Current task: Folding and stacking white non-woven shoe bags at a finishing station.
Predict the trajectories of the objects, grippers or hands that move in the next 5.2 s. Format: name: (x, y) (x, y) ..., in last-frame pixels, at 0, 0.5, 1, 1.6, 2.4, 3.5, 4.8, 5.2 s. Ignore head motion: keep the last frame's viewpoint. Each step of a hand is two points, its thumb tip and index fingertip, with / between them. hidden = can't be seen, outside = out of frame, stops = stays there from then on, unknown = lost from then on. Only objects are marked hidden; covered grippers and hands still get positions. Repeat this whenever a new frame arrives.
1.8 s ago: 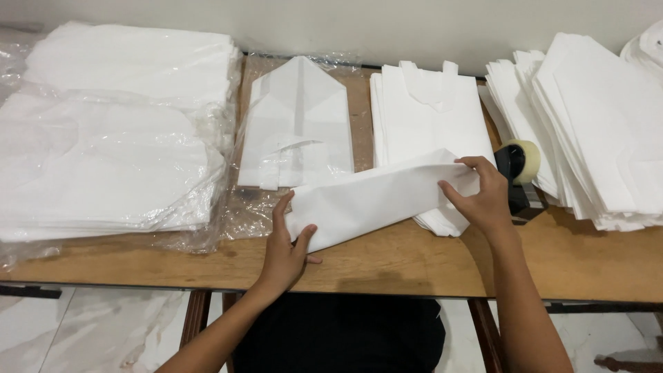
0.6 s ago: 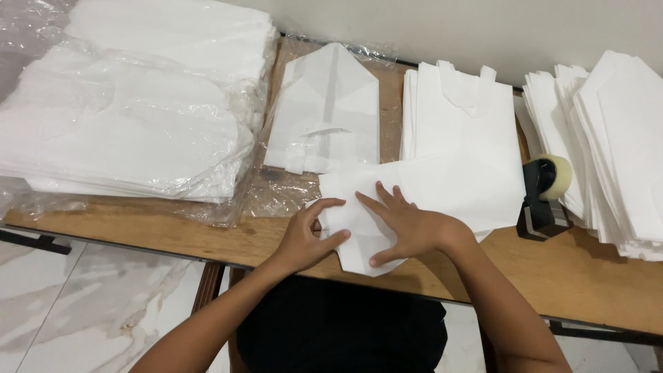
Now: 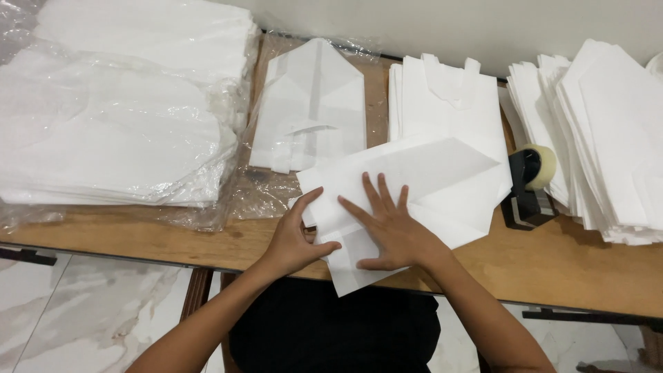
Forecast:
left hand: (337, 246)/(318, 190) (337, 247)/(317, 189) (337, 246)/(317, 189) (338, 247)/(318, 189) (341, 250)/(324, 191) (342, 242)/(343, 208) (328, 238)/(321, 229) (344, 249)/(335, 194)
right hand: (355, 271)/(339, 199) (384, 221)/(390, 178) (405, 193)/(423, 153) (431, 189)/(437, 163) (419, 214)/(418, 185) (376, 273)/(377, 241) (354, 251)/(362, 217) (390, 219)/(381, 194)

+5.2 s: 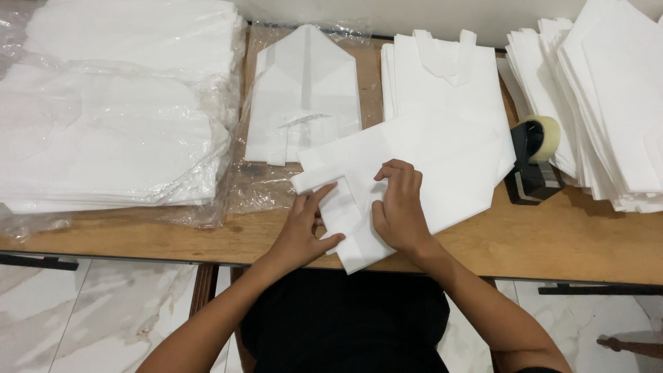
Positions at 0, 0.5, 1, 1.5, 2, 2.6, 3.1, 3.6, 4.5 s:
left hand: (342, 237)/(330, 183) (343, 240)/(311, 184) (340, 241)/(308, 181) (336, 242)/(304, 182) (336, 242)/(305, 181) (338, 241)/(331, 197) (337, 238)/(325, 198) (335, 232)/(304, 185) (335, 239)/(329, 187)
right hand: (387, 204)/(377, 179) (353, 215)/(353, 176) (405, 151)/(420, 118) (370, 169)/(357, 149) (356, 189)/(342, 165) (346, 178)/(339, 136) (348, 176)/(338, 147) (368, 197)/(353, 192) (365, 260)/(359, 255)

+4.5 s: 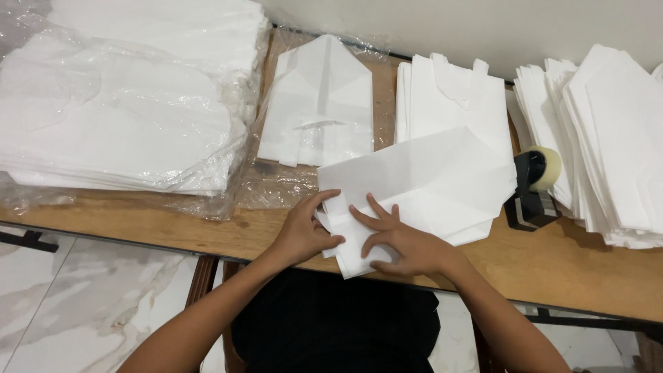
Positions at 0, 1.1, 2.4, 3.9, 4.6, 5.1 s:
white non-woven bag: (412, 201) (411, 206) (407, 205) (410, 196) (402, 200) (397, 197)
left hand: (343, 243)/(341, 192) (344, 236)/(334, 188) (343, 235)/(329, 186) (331, 234)/(327, 188) (348, 249)/(347, 216) (350, 248)/(347, 215)
right hand: (372, 267)/(365, 261) (383, 219)/(390, 173) (461, 161)/(484, 143) (397, 218)/(377, 201) (364, 222)/(367, 187) (424, 170)/(433, 147)

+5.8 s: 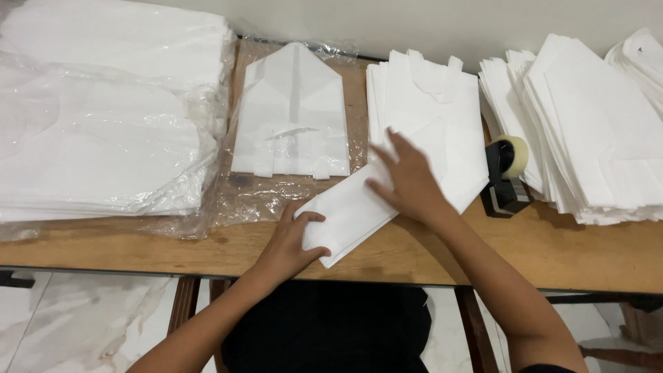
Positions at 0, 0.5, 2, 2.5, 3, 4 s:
white non-woven bag: (371, 197) (373, 198) (321, 214) (312, 197) (330, 232) (413, 241)
left hand: (329, 251)/(322, 218) (331, 254)/(324, 218) (191, 76)/(220, 67) (193, 132)/(198, 137) (291, 180)/(293, 178) (280, 192)/(275, 200)
right hand: (366, 181)/(371, 145) (420, 149)/(427, 131) (388, 272)/(360, 246) (362, 235)/(352, 184) (332, 203)/(324, 184) (387, 177)/(374, 153)

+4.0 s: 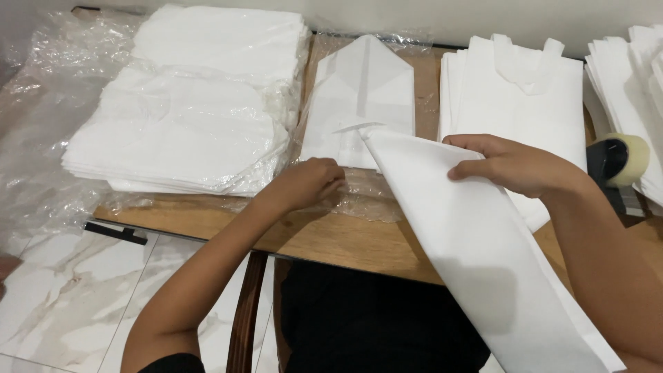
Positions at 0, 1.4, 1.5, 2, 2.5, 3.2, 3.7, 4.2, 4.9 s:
white non-woven bag: (477, 243) (378, 223) (372, 215) (367, 202) (366, 194) (365, 175) (367, 167) (362, 154) (362, 141)
left hand: (342, 182)/(336, 189) (317, 180)/(319, 165) (327, 180)/(328, 176) (326, 203)/(307, 163) (326, 201)/(318, 186) (325, 204)/(317, 187) (325, 201)/(313, 161) (311, 192)/(301, 160) (316, 195)/(302, 160)
right hand: (452, 173)/(440, 147) (401, 184)/(412, 134) (407, 183)/(409, 139) (405, 196)/(405, 169) (406, 191)/(409, 166) (384, 197)/(396, 172) (371, 208)/(388, 173) (371, 231)/(376, 178) (370, 230)/(371, 189)

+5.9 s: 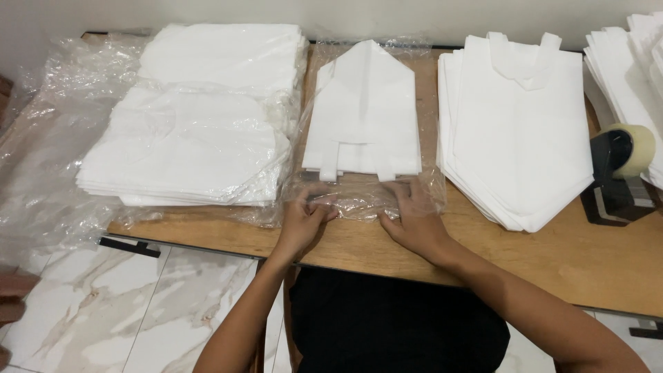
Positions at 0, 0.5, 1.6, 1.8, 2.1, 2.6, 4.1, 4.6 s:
white non-woven bag: (520, 128) (520, 128) (520, 128) (520, 128) (520, 128) (512, 132) (517, 104) (494, 149)
left hand: (328, 205)/(327, 186) (365, 221)/(358, 200) (373, 202)/(360, 176) (369, 210)/(358, 178) (424, 219)/(396, 233) (505, 91)/(479, 80) (491, 71)/(484, 56) (377, 93)/(441, 104)
right hand: (381, 218)/(384, 188) (387, 220)/(377, 187) (378, 211)/(384, 178) (380, 214)/(382, 181) (434, 232)/(406, 212) (531, 89)/(572, 59) (558, 81)/(599, 66) (472, 87)/(484, 52)

